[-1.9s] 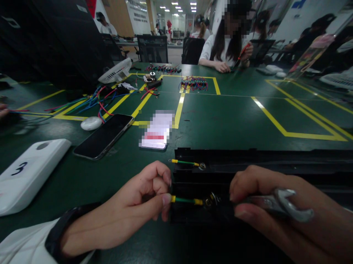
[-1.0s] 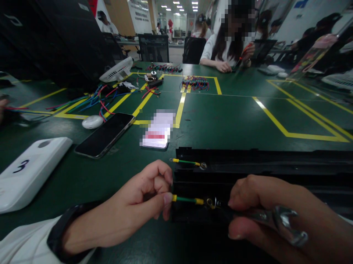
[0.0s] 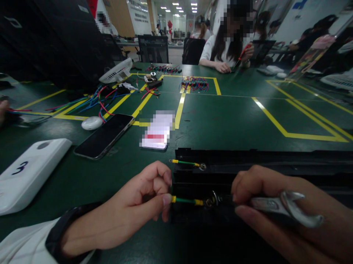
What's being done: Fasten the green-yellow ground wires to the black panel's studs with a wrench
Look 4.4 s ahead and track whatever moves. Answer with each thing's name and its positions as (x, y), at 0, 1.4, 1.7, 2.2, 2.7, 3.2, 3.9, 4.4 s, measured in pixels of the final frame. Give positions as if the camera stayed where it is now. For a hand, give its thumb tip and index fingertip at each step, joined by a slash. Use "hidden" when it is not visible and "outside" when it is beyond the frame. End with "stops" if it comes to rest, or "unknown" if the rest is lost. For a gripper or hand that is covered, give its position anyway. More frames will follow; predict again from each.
silver open-end wrench: (261, 204) (253, 213) (255, 210) (264, 208) (256, 216) (263, 204) (255, 211) (268, 196)
right hand: (234, 206)/(236, 212) (231, 212)/(232, 217) (233, 212)/(229, 219) (238, 208)/(241, 215) (234, 209)/(233, 219) (239, 204)/(239, 217) (232, 210)/(230, 220) (240, 198)/(246, 216)

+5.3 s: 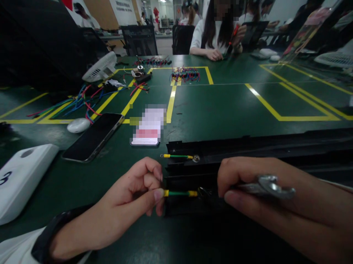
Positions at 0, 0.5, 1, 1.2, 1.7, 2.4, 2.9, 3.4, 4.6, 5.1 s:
silver open-end wrench: (247, 189) (245, 205) (242, 193) (266, 179) (256, 213) (257, 181) (249, 210) (242, 196) (239, 190) (262, 197)
right hand: (223, 188)/(230, 206) (214, 211)/(229, 211) (223, 197)/(225, 212) (236, 186)/(238, 196) (227, 218)/(236, 215) (233, 187)/(238, 200) (217, 214)/(235, 222) (224, 199)/(225, 217) (222, 195)/(226, 217) (232, 208)/(241, 217)

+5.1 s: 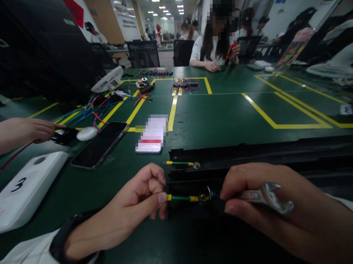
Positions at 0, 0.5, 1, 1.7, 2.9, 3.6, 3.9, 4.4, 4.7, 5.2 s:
silver open-end wrench: (247, 196) (239, 200) (239, 177) (234, 197) (236, 197) (234, 203) (237, 202) (238, 199) (234, 202) (252, 186)
right hand: (224, 205)/(231, 212) (218, 206)/(215, 211) (219, 188)/(219, 198) (218, 199)/(210, 211) (224, 199)/(213, 217) (216, 208)/(217, 216) (224, 202)/(210, 213) (213, 213)/(218, 206) (214, 209)/(215, 209) (225, 192)/(229, 201)

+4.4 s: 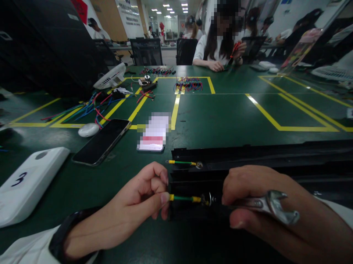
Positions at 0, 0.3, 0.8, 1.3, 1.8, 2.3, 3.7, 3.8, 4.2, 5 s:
silver open-end wrench: (249, 203) (245, 206) (265, 189) (247, 210) (264, 193) (244, 209) (255, 180) (257, 189) (245, 204) (251, 204)
right hand: (223, 216)/(227, 209) (223, 212)/(224, 212) (235, 194)/(239, 205) (220, 220)/(224, 219) (238, 196)/(242, 208) (221, 219)/(231, 218) (235, 187)/(232, 195) (235, 196)/(234, 198) (231, 209)/(229, 214) (233, 214)/(233, 215)

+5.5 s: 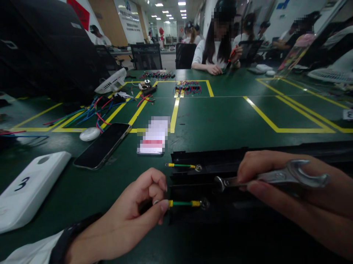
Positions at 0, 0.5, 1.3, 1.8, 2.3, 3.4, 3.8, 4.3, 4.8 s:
silver open-end wrench: (267, 178) (284, 168) (295, 173) hidden (222, 127) (216, 127) (219, 115) (217, 122) (218, 121)
left hand: (167, 198)/(167, 194) (163, 172)/(165, 172) (175, 151)/(186, 149) (169, 140)/(178, 141) (165, 138)/(171, 137) (169, 139)/(175, 138) (170, 138)/(176, 137) (172, 137)/(177, 136) (173, 136)/(178, 134)
right hand: (244, 187)/(242, 186) (269, 174)/(263, 171) (278, 183)/(269, 173) unknown

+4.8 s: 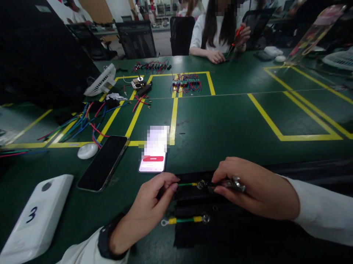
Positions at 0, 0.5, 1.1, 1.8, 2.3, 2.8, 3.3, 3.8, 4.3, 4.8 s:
silver open-end wrench: (223, 184) (223, 186) (225, 188) (224, 189) (225, 188) (230, 177) (224, 188) (224, 181) (223, 187) (222, 187)
left hand: (174, 185)/(179, 183) (173, 186)/(178, 184) (172, 188)/(176, 187) (173, 189)/(177, 186) (172, 189)/(178, 186) (171, 189)/(175, 186) (173, 189)/(177, 186) (170, 190)/(175, 187) (173, 188)/(176, 192) (173, 191)/(175, 190)
right hand: (218, 186)/(215, 188) (216, 190)/(212, 193) (217, 193)/(209, 200) (217, 192)/(213, 191) (216, 193)/(211, 196) (220, 184)/(217, 186) (217, 191)/(211, 191) (215, 188)/(211, 193) (215, 192)/(210, 190) (214, 190)/(208, 197)

